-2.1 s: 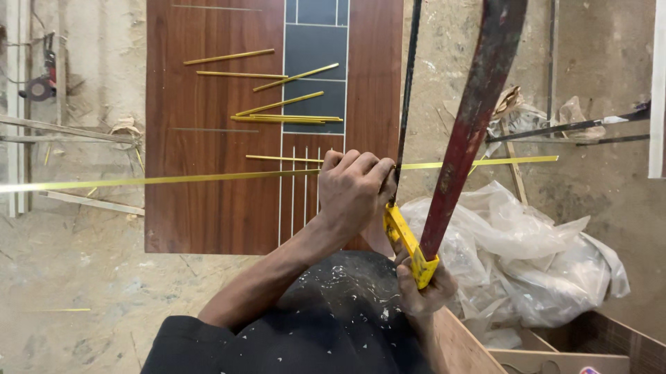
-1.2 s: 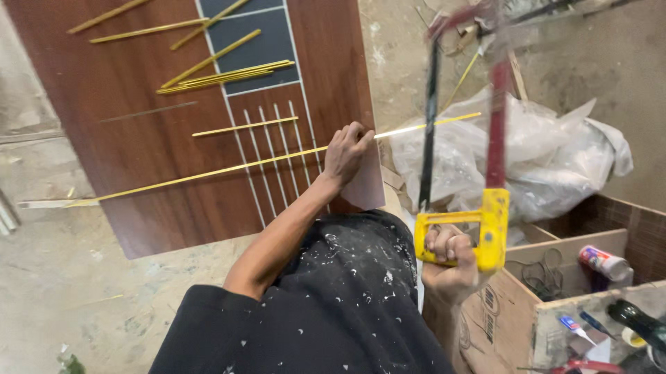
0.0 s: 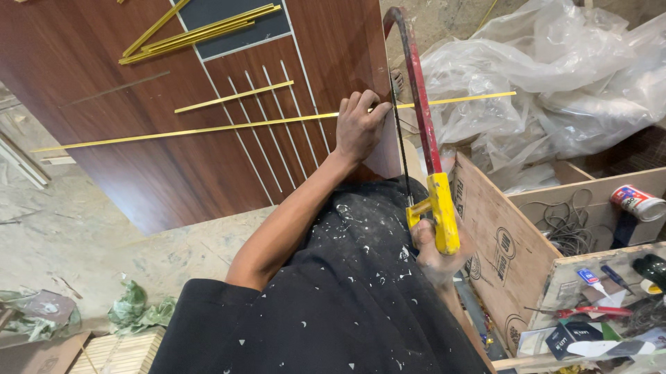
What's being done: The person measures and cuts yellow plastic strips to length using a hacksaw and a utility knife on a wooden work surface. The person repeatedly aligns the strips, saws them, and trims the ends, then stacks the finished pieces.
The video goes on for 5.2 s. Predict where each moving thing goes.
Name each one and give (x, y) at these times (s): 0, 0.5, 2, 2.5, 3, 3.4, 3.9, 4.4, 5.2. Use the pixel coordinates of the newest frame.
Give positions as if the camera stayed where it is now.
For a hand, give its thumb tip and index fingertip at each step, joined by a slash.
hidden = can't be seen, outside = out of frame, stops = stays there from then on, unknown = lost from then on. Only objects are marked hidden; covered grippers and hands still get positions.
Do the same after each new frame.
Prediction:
red hacksaw with yellow handle: (421, 135) (421, 134) (426, 127) (420, 94) (416, 77) (410, 77) (425, 84) (419, 95) (411, 64)
long yellow strip: (273, 123) (275, 125) (277, 122) (280, 125) (296, 124) (283, 117) (285, 128) (281, 126) (256, 129)
left hand: (383, 112)/(388, 106) (385, 111)/(391, 105) (384, 103)/(389, 96) (386, 106)/(390, 99) (383, 100)/(388, 92) (381, 100)/(387, 89) (383, 107)/(389, 97) stops
right hand: (424, 224)/(435, 206) (424, 223)/(435, 200) (430, 211)/(434, 206) (418, 166)/(425, 151) (414, 155)/(433, 139) (404, 151)/(424, 116) (426, 150)/(436, 139) (424, 163)/(435, 136) (412, 117)/(416, 107)

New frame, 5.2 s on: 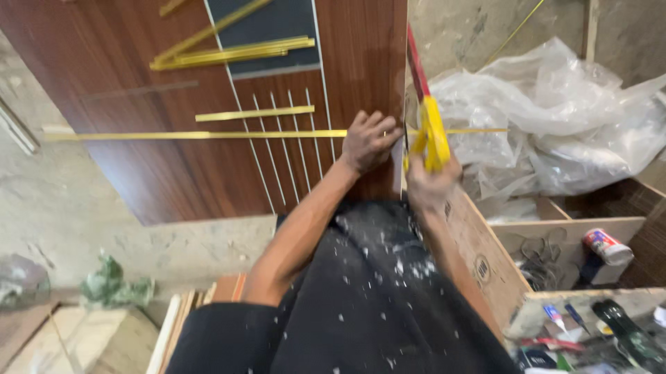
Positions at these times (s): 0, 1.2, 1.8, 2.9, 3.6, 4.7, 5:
red hacksaw with yellow handle: (424, 104) (487, 32) (332, 80) hidden (349, 69) stops
long yellow strip: (265, 134) (178, 168) (159, 178) stops
bundle of short yellow strips: (234, 53) (234, 53) (234, 53) (234, 53) (234, 53) (223, 29) (237, 45)
short yellow strip: hidden hidden (442, 69) (411, 36) (243, 49) hidden hidden
left hand: (395, 140)/(400, 132) (331, 180)/(336, 174) (373, 94)/(361, 58) unknown
right hand: (418, 154)/(422, 146) (484, 131)/(518, 99) (350, 167)/(344, 165) (408, 33)/(412, 36) (233, 53)/(214, 40) (394, 124)/(421, 92) (388, 125)/(405, 101)

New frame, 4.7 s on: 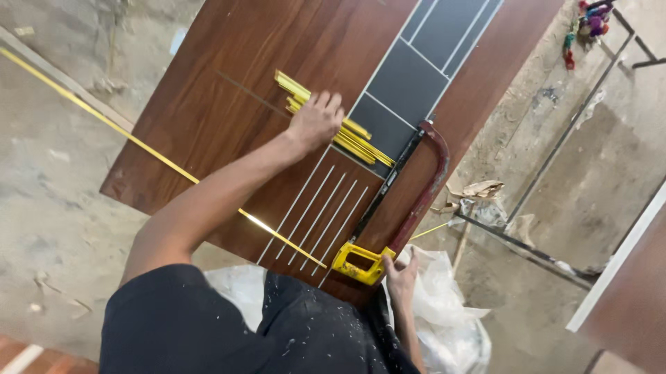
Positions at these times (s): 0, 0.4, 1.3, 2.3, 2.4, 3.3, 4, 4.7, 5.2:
red hacksaw with yellow handle: (395, 206) (395, 206) (395, 206) (395, 206) (395, 206) (395, 206) (395, 206) outside outside
long yellow strip: (164, 160) (164, 160) (164, 160) (164, 160) (164, 160) (222, 371) (180, 336) stops
bundle of short yellow strips: (331, 123) (331, 137) (361, 204) (356, 224) (368, 236) hidden hidden (255, 337) (248, 347)
left hand: (328, 139)/(337, 107) (337, 129)/(334, 124) (371, 199)/(365, 201) (359, 214)/(352, 208) (323, 238)/(320, 212) (266, 309)/(264, 295) (240, 333)/(235, 326) outside outside
right hand: (387, 251)/(412, 241) (388, 249)/(402, 241) (340, 216)/(363, 191) (344, 211)/(344, 223) (354, 215)/(351, 228) (355, 224)/(366, 237) (311, 262)/(324, 262) (259, 351)/(262, 337) (234, 353)/(236, 353)

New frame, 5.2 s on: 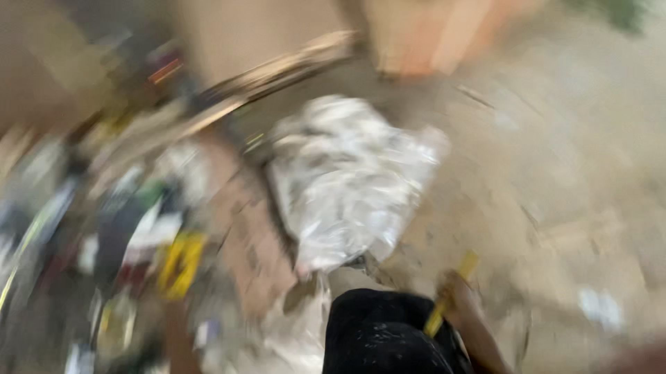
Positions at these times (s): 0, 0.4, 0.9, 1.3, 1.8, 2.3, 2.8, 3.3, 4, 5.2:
bundle of short yellow strips: (452, 293) (458, 296) (612, 231) outside outside outside outside outside outside outside
right hand: (450, 275)/(448, 276) (453, 282)/(452, 281) (567, 243)/(566, 235) outside outside outside outside outside (662, 253)/(637, 254) outside

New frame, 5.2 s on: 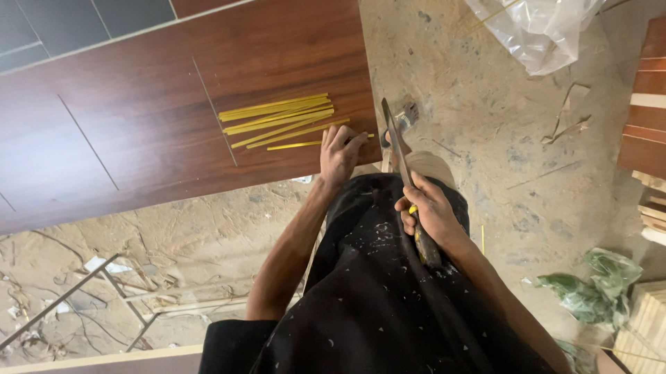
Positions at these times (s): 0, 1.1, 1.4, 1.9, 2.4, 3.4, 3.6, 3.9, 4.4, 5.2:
file-like blade with black and yellow handle: (410, 185) (402, 186) (402, 180) (393, 158) (447, 148) (439, 181) (412, 193) (409, 202) (397, 186) (456, 150)
short yellow strip: (317, 142) (330, 149) (331, 149) (330, 146) (269, 167) (304, 162) (327, 154) (329, 149) (333, 152) (201, 112)
left hand: (358, 146)/(367, 133) (374, 154)/(380, 136) (377, 153)/(380, 136) (376, 153)/(378, 135) (239, 151)/(209, 148) (342, 170)/(346, 166) (365, 156)/(373, 142) (369, 152)/(376, 139) (374, 157)/(380, 140) (195, 92)/(193, 83)
right hand: (407, 187)/(398, 176) (400, 184)/(394, 164) (394, 166)/(392, 178) (388, 154)/(388, 165) (453, 139)/(451, 142) (442, 170)/(435, 173) (416, 190)/(409, 171) (409, 200)/(402, 178) (393, 178)/(386, 176) (465, 128)/(455, 144)

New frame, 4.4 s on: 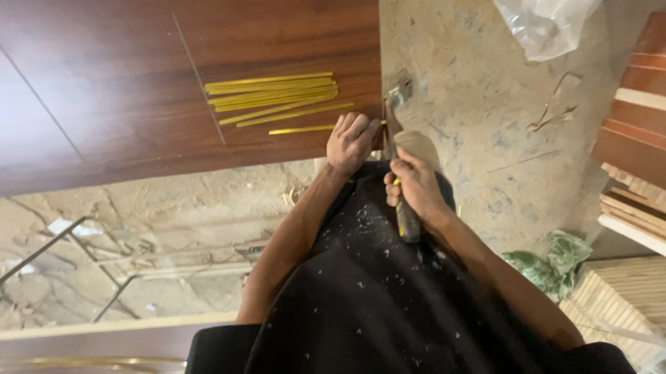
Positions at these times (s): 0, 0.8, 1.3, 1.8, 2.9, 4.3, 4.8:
bundle of short yellow strips: (273, 95) (273, 95) (273, 95) (273, 95) (264, 39) (269, 44) (269, 44)
file-like blade with black and yellow handle: (399, 175) (464, 127) (453, 138) (466, 139) (457, 129) (401, 163) (406, 117)
short yellow strip: (327, 128) (179, 73) (194, 63) stops
short yellow strip: (296, 114) (296, 114) (296, 114) (296, 114) hidden (326, 107) (324, 122)
left hand: (371, 136)/(379, 119) (171, 48)/(168, 36) outside (178, 4)/(152, 2) (274, 39)/(275, 8) (381, 115)/(382, 103) (364, 95)/(364, 85)
right hand: (391, 162)/(383, 159) (466, 111)/(454, 127) (458, 127)/(451, 126) (474, 128)/(461, 140) (460, 113)/(454, 122) (398, 154)/(391, 143) (410, 110)/(398, 107)

